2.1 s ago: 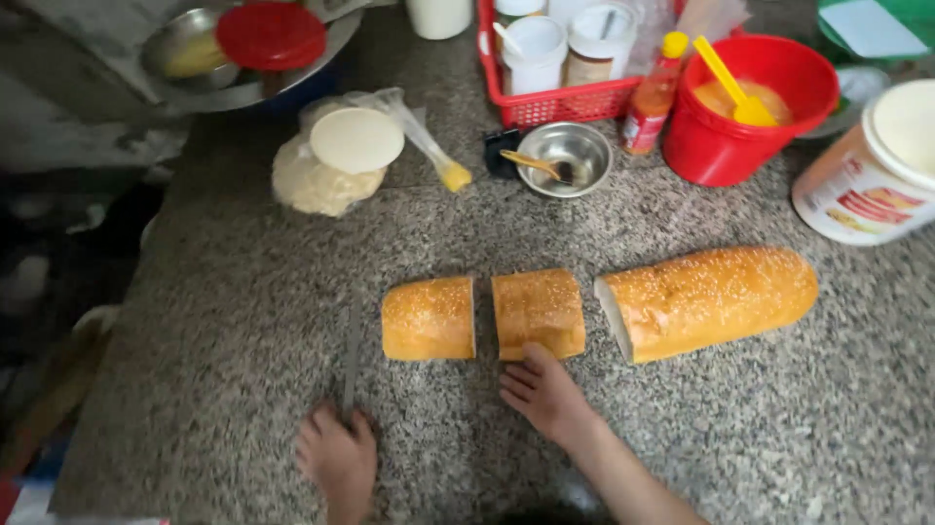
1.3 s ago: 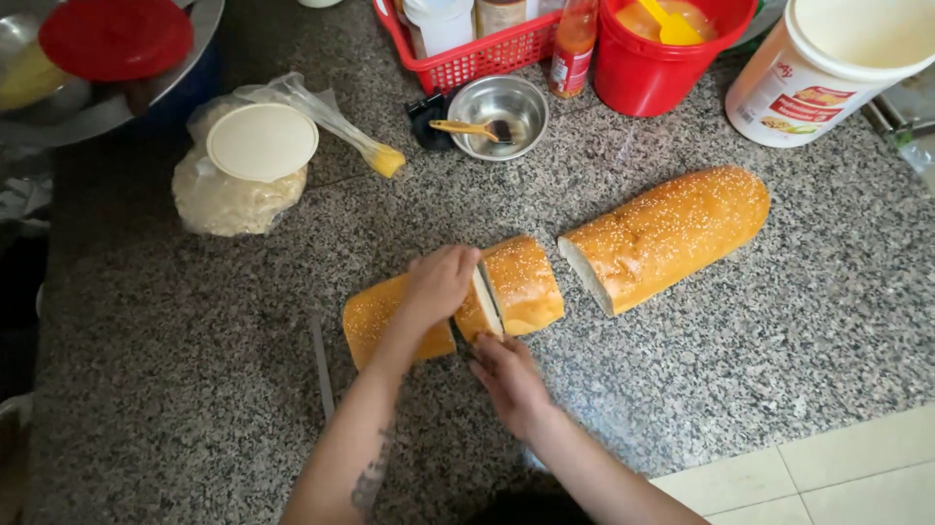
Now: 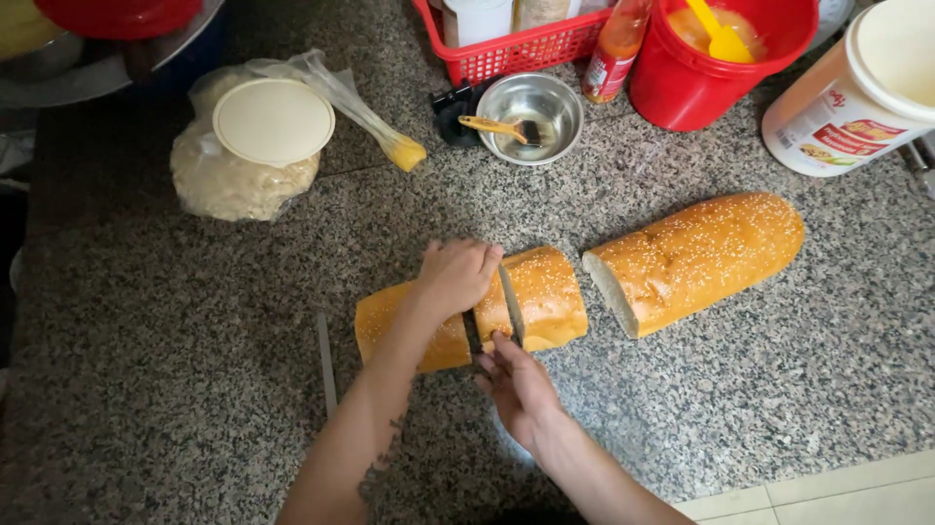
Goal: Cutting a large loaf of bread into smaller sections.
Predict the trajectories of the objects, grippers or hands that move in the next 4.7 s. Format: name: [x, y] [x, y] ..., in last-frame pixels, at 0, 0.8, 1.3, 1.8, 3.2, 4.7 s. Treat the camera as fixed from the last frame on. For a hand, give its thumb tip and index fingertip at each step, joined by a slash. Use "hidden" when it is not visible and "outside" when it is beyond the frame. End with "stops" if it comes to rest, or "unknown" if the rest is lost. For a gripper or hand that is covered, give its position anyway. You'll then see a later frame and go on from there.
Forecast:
long bread knife with black handle: [327, 373] [327, 373] [336, 453] [546, 366] [556, 303] [552, 311]
left hand: [500, 245]/[487, 274] [319, 454]/[287, 448] [363, 507]/[350, 489] [569, 395]/[557, 400] [587, 371]/[557, 360] [586, 374]/[551, 365]
right hand: [497, 336]/[496, 341] [545, 332]/[563, 358] [578, 385]/[569, 369] [599, 420]/[583, 373] [609, 411]/[608, 383] [560, 347]/[538, 254]

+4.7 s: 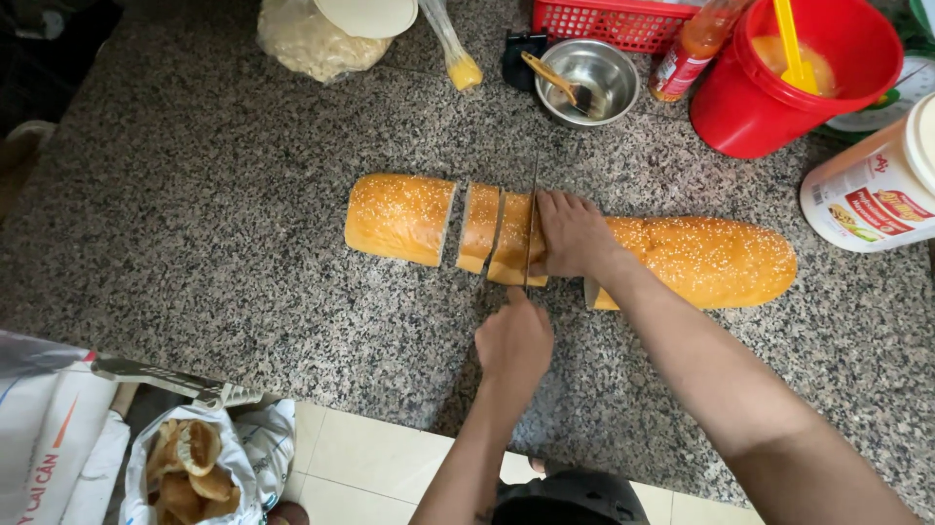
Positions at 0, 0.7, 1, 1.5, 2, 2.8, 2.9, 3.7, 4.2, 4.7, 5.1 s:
long bread knife with black handle: [529, 241] [525, 264] [523, 279] [521, 264] [523, 259] [519, 264] [518, 277] [516, 269] [515, 290] [517, 283] [517, 280]
left hand: [535, 307]/[510, 293] [535, 330]/[511, 318] [528, 341]/[506, 327] [536, 333]/[507, 318] [528, 319]/[504, 304] [523, 323]/[503, 309] [525, 342]/[504, 330] [535, 331]/[509, 322] [523, 351]/[499, 336] [531, 343]/[502, 327] [527, 338]/[500, 323]
right hand: [524, 280]/[540, 194] [525, 273]/[538, 201] [523, 273]/[538, 202] [523, 273]/[536, 204] stops

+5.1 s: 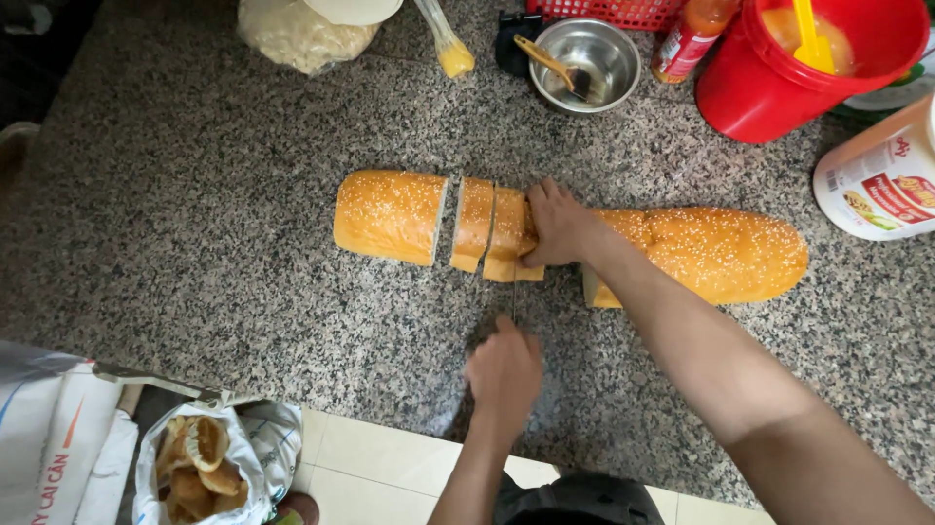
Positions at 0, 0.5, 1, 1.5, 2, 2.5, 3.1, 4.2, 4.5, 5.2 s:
long bread knife with black handle: [516, 277] [513, 264] [513, 265] [510, 281] [510, 260] [508, 267] [510, 314] [512, 312] [512, 327] [497, 397]
left hand: [526, 338]/[499, 322] [523, 318]/[500, 302] [528, 327]/[497, 310] [524, 344]/[493, 328] [522, 320]/[495, 306] [524, 319]/[501, 321] [514, 374]/[505, 378] [512, 365]/[500, 361] [509, 380]/[502, 381] [497, 459]/[478, 443]
right hand: [523, 267]/[534, 205] [520, 268]/[533, 205] [518, 269]/[533, 206] [516, 270]/[533, 205] [515, 272]/[531, 207] [519, 272]/[529, 194] [519, 270]/[533, 197] [520, 266]/[529, 198] [520, 267]/[527, 197] [524, 262]/[524, 179]

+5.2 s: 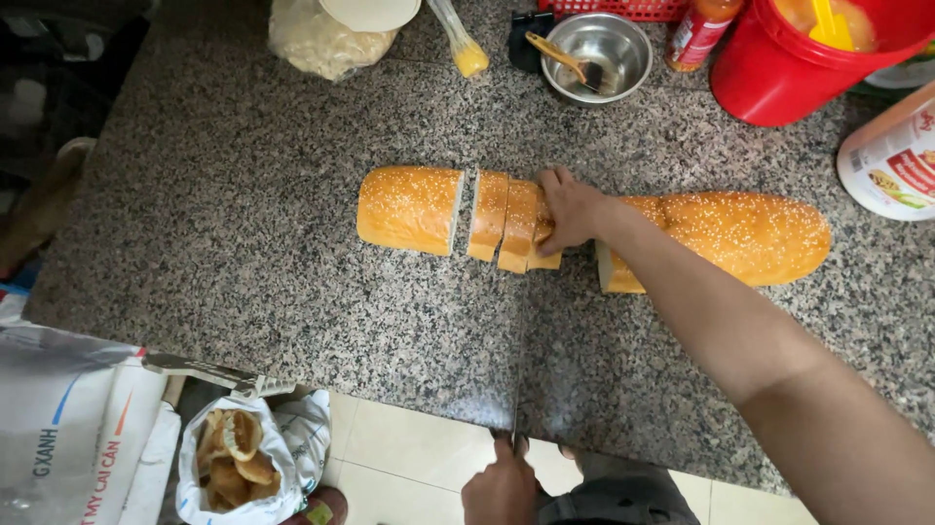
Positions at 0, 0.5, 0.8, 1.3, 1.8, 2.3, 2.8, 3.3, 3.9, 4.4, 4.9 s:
long bread knife with black handle: [517, 385] [369, 348] [344, 307] [364, 258] [373, 208] stops
middle section of sesame loaf: [529, 226] [545, 235] [545, 235] [548, 228] [544, 230] [551, 233] [560, 239] [566, 235] [553, 254] [551, 258] [528, 260]
slice of sesame bread: [488, 216] [488, 216] [488, 216] [488, 216] [488, 216] [488, 216] [511, 238] [519, 236] [514, 249] [509, 253] [493, 255]
left hand: [523, 453]/[503, 438] [372, 421]/[351, 405] [343, 361]/[327, 357] [354, 296]/[335, 273] [395, 259]/[385, 235] [440, 263]/[439, 243] [558, 168]/[536, 181] [560, 182]/[543, 191] [613, 213]/[597, 199] [590, 218]/[585, 225] [547, 260]/[557, 249]
right hand: [541, 257]/[538, 178] [563, 276]/[596, 210] [567, 284]/[575, 275] [558, 227]/[586, 188] [554, 221]/[591, 183] [568, 235]/[599, 194] [512, 282]/[504, 291] [522, 262]/[506, 267] [563, 275]/[598, 283] [558, 275]/[575, 268] [556, 273]/[566, 266]

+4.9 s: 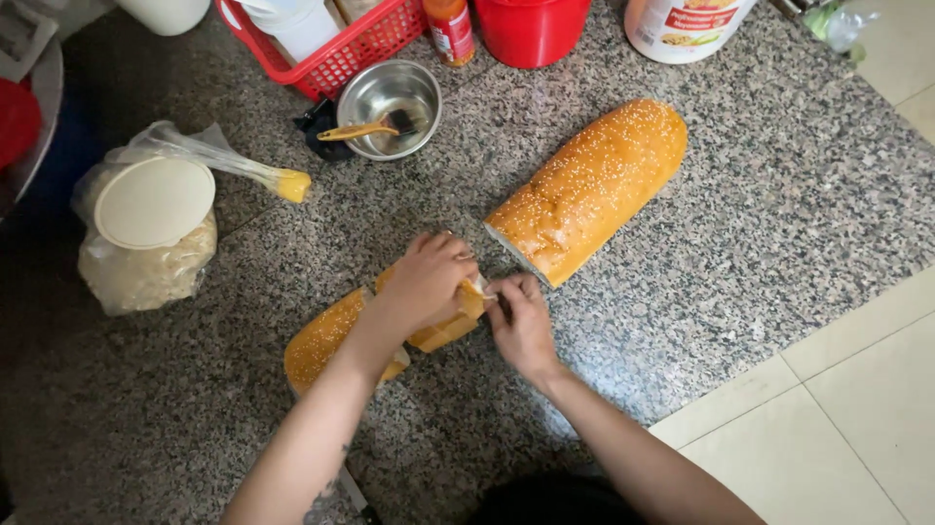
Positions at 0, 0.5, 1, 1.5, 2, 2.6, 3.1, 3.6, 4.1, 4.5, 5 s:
short rounded end piece of sesame loaf: [330, 344] [330, 344] [330, 344] [330, 344] [330, 344] [330, 344] [330, 344] [335, 342] [330, 358] [367, 345] [431, 347]
middle section of sesame loaf: [453, 309] [456, 283] [453, 285] [452, 278] [453, 281] [387, 203] stops
slice of sesame bread: [419, 332] [416, 308] [423, 311] [418, 308] [420, 305] [359, 226] [348, 221] stops
left hand: [468, 299]/[470, 283] [456, 215]/[434, 222] [461, 221]/[438, 225] [447, 220]/[433, 222] [458, 223]/[443, 224] [394, 134]/[390, 154] [324, 165]/[336, 170] [340, 272]/[353, 282] [335, 285]/[350, 295] [308, 320]/[318, 314] [415, 395]/[452, 378]
right hand: [484, 304]/[487, 292] [493, 296]/[508, 303] [482, 267]/[471, 293] [486, 285]/[460, 291] [484, 279]/[464, 280] [402, 179]/[404, 218] [431, 232]/[422, 246] [428, 313]/[431, 325] [381, 380]/[376, 369] [391, 304]/[409, 277] [394, 311]/[388, 293]

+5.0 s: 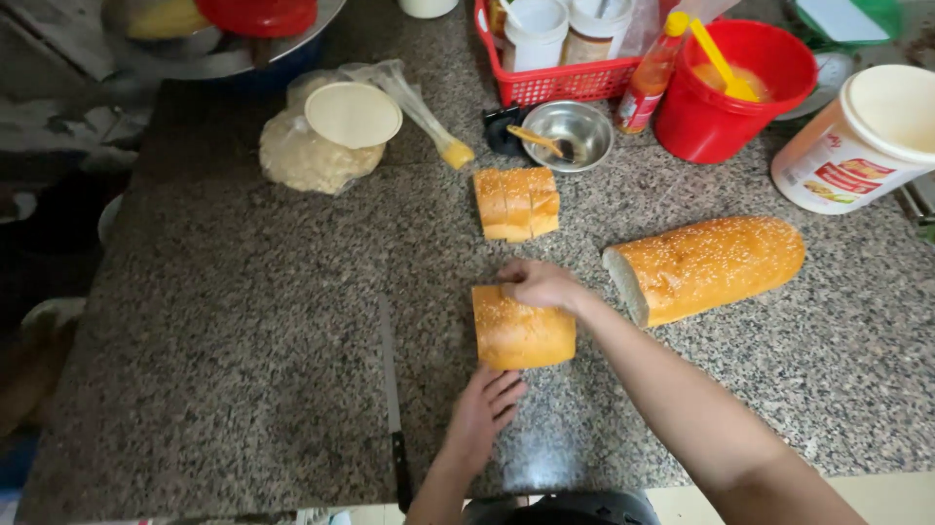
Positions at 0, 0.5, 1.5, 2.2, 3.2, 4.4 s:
long bread knife with black handle: [392, 391] [384, 404] [498, 362] [493, 360] [530, 349] [493, 370]
short rounded end piece of sesame loaf: [523, 327] [514, 339] [514, 339] [514, 339] [514, 339] [501, 338]
left hand: [482, 365]/[510, 369] [399, 449]/[370, 424] [515, 398]/[501, 398] [514, 398]/[498, 390] [545, 390]/[526, 382] [517, 415]/[498, 406]
right hand: [502, 288]/[494, 276] [591, 354]/[596, 386] [553, 411]/[577, 389] [550, 416]/[581, 417] [569, 419]/[572, 389] [502, 394]/[497, 296]

